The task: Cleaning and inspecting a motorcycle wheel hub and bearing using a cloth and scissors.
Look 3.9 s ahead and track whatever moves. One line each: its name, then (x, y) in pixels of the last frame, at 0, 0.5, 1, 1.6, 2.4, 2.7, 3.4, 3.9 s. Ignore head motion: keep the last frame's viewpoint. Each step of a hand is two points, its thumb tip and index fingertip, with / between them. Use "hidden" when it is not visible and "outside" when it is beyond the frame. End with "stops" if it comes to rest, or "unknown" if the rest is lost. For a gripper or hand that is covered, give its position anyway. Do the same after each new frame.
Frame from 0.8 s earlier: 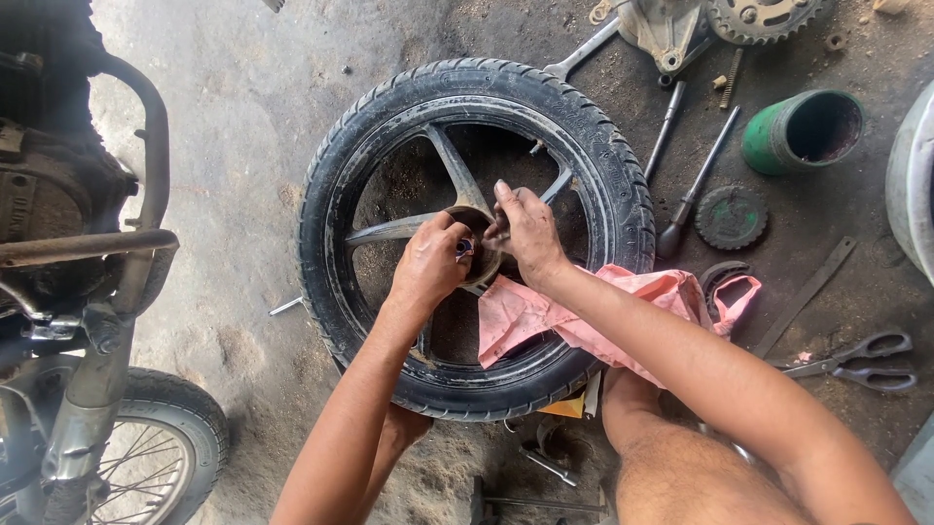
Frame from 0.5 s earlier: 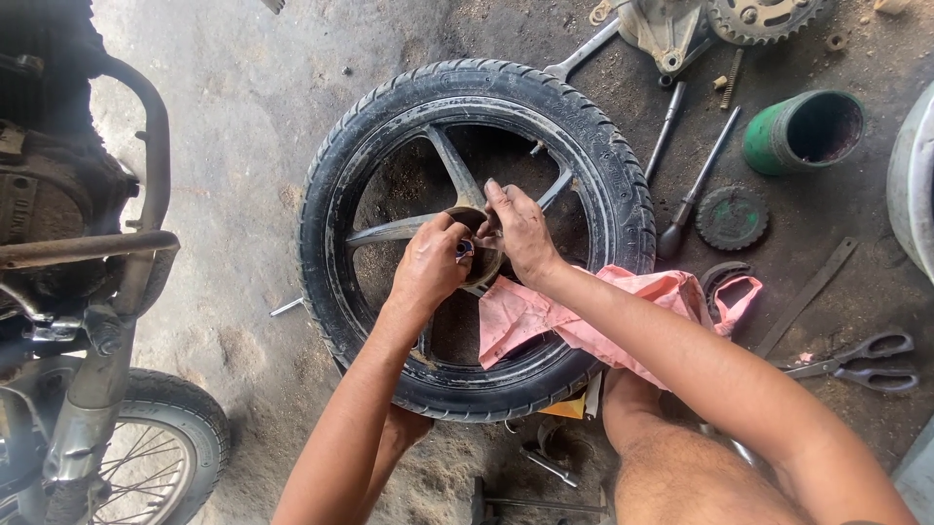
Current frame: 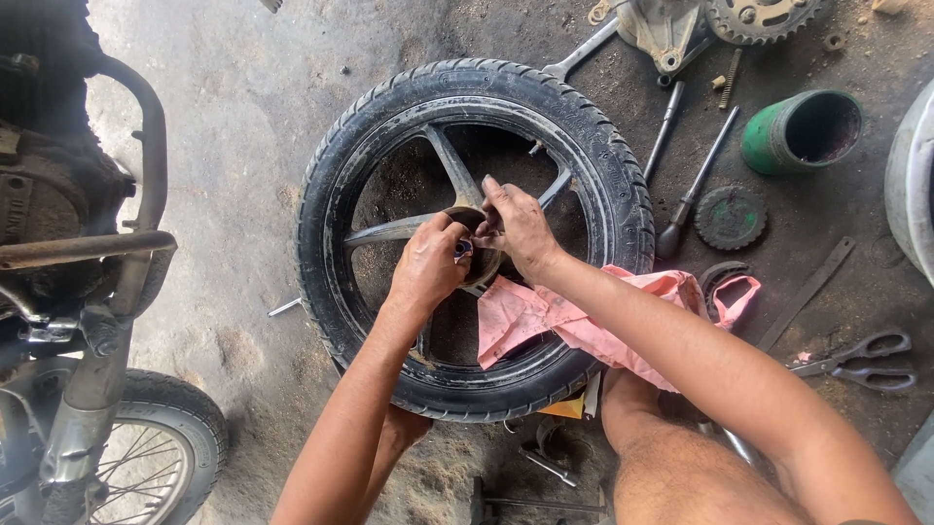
small dark metal blade: (486, 223) (480, 226) (473, 227) (483, 228) (594, 234) (755, 220) (839, 389) hidden
left hand: (465, 260)/(464, 239) (465, 261)/(464, 240) (463, 263)/(463, 237) (468, 260)/(463, 242) (461, 280)/(452, 212) (466, 274)/(457, 225) (470, 271)/(470, 229) (445, 268)/(459, 236)
right hand: (486, 177)/(481, 209) (479, 177)/(476, 211) (454, 189)/(466, 213) (476, 183)/(476, 211) (602, 188)/(585, 208) (756, 212)/(735, 221) (828, 393)/(836, 391) (670, 317)/(678, 302)

